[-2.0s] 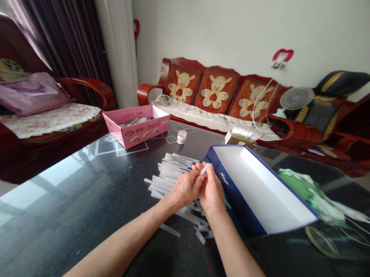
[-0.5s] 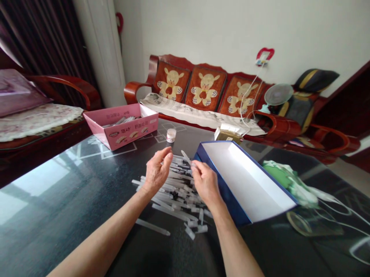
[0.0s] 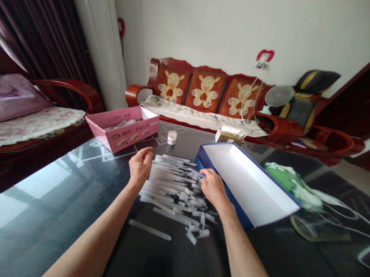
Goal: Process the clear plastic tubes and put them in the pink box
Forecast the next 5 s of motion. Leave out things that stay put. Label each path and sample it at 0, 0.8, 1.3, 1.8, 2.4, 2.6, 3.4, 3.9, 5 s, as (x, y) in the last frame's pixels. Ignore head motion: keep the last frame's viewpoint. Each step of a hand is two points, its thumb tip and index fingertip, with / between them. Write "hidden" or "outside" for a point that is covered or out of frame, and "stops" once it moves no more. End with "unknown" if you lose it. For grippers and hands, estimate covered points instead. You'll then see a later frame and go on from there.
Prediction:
clear plastic tube: hidden (176, 159) (181, 161) (171, 168) (170, 168) (170, 169) (171, 169) (169, 169) (165, 168)
left hand: (150, 153)/(152, 149) (151, 153)/(152, 149) (168, 160)/(171, 155) (182, 172)/(180, 168) (181, 171)/(177, 170) (181, 172)/(177, 170) (182, 173)/(177, 171) (183, 173)/(178, 172) (174, 166)/(177, 160)
right hand: (205, 178)/(199, 172) (193, 170)/(190, 173) (197, 166)/(197, 165) (188, 167)/(187, 170) (188, 167)/(185, 170) (187, 170)/(185, 167) (187, 169)/(184, 169) (188, 167)/(184, 171) (193, 172)/(190, 170)

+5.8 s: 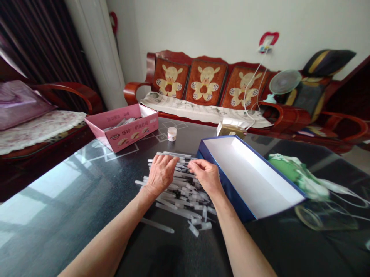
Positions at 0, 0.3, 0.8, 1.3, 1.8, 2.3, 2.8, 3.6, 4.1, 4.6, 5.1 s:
clear plastic tube: (168, 162) (152, 155) (163, 156) (180, 155) (182, 165) (186, 168) hidden hidden hidden hidden hidden
left hand: (174, 164)/(179, 159) (161, 156)/(165, 151) (169, 156)/(170, 152) (172, 155)/(169, 152) (185, 168)/(183, 165) (191, 172)/(193, 182) (171, 167)/(178, 165) (177, 173)/(176, 174) (172, 174)/(174, 175) (168, 176)/(173, 178) (169, 176)/(173, 178)
right hand: (192, 162)/(190, 163) (212, 155)/(209, 157) (200, 162)/(199, 159) (198, 158)/(196, 158) (193, 159)/(191, 159) (197, 159)/(191, 161) (200, 166)/(196, 162) (189, 168)/(184, 169) (194, 169)/(187, 171) (192, 173)/(186, 174) (194, 171)/(187, 171)

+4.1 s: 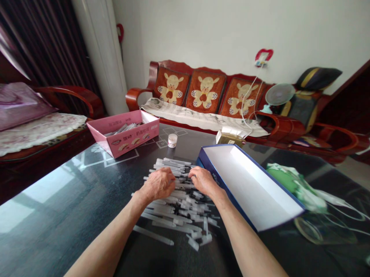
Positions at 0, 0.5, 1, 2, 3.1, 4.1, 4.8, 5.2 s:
pile of clear plastic tubes: (177, 199) (177, 199) (177, 199) (175, 198) (177, 191) (177, 188) (174, 191) (172, 194)
clear plastic tube: (153, 235) (153, 235) (153, 235) (153, 235) hidden (156, 211) (153, 227) (156, 225)
left hand: (173, 182)/(174, 183) (169, 184)/(173, 186) (169, 184)/(173, 186) (160, 170)/(167, 168) (159, 170)/(165, 168) (152, 163)/(156, 161) stops
right hand: (194, 177)/(187, 179) (192, 181)/(186, 182) (194, 180)/(188, 179) (192, 177)/(183, 178) (157, 226)/(155, 201) (165, 215)/(162, 198) (159, 232)/(156, 201) (179, 174)/(174, 167)

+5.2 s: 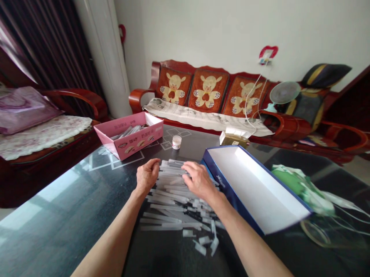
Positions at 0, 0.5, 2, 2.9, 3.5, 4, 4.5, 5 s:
clear plastic tube: hidden (183, 162) (182, 180) (180, 179) (180, 180) (180, 180) (175, 171) (182, 169)
pile of clear plastic tubes: (178, 196) (183, 202) stops
left hand: (157, 164)/(160, 162) (158, 164)/(161, 162) (195, 185)/(191, 180) (194, 184)/(191, 181) (195, 185)/(191, 181) (195, 185)/(191, 181) (187, 173)/(188, 170) (192, 174)/(194, 171)
right hand: (185, 177)/(180, 170) (197, 165)/(194, 165) (201, 183)/(198, 185) (201, 183)/(198, 181) (204, 180)/(199, 184) (201, 182)/(197, 187) (203, 175)/(200, 173) (197, 175)/(195, 176)

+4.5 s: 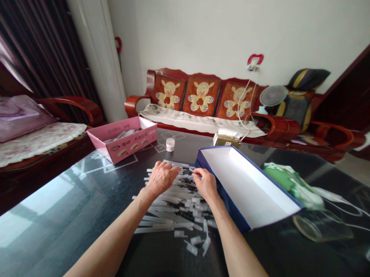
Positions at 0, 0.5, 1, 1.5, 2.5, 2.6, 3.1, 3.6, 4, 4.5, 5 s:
clear plastic tube: (166, 171) (173, 169) (165, 165) (157, 161) (177, 167) (181, 169) (184, 174) (183, 169) hidden hidden hidden
left hand: (178, 172)/(180, 170) (183, 173)/(186, 171) (180, 170)/(177, 169) (174, 164)/(174, 162) (184, 167)/(184, 165) (187, 170)/(185, 170) (190, 174)/(189, 176) (185, 170)/(189, 168) (180, 166)/(180, 156) (158, 157)/(160, 154) (158, 157)/(160, 154)
right hand: (195, 174)/(192, 172) (188, 173)/(187, 175) (188, 173)/(185, 170) (196, 174)/(193, 172) (194, 165)/(193, 166) (196, 164)/(194, 165) (195, 165)/(192, 166) (196, 164)/(193, 163) (194, 168)/(193, 166) (196, 173)/(193, 171) (189, 165)/(186, 166)

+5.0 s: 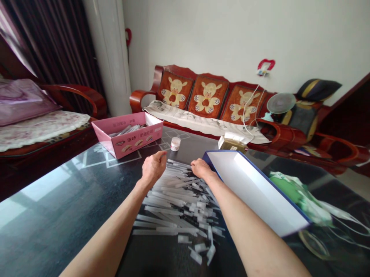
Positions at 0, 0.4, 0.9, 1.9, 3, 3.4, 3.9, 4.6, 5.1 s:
clear plastic tube: (181, 164) (182, 157) (180, 166) (177, 168) (177, 170) (175, 169) (174, 166) (162, 162) (176, 160)
left hand: (164, 157)/(167, 153) (173, 160)/(175, 156) (192, 172)/(191, 167) (191, 172)/(186, 170) (191, 174)/(186, 172) (189, 173)/(184, 171) (189, 173)/(191, 169) (176, 165)/(181, 161) (182, 160)/(185, 158)
right hand: (194, 167)/(190, 168) (195, 163)/(192, 163) (197, 167)/(195, 172) (195, 172)/(194, 168) (195, 171)/(192, 175) (194, 178)/(193, 176) (195, 173)/(193, 175) (200, 176)/(196, 175) (201, 170)/(197, 167)

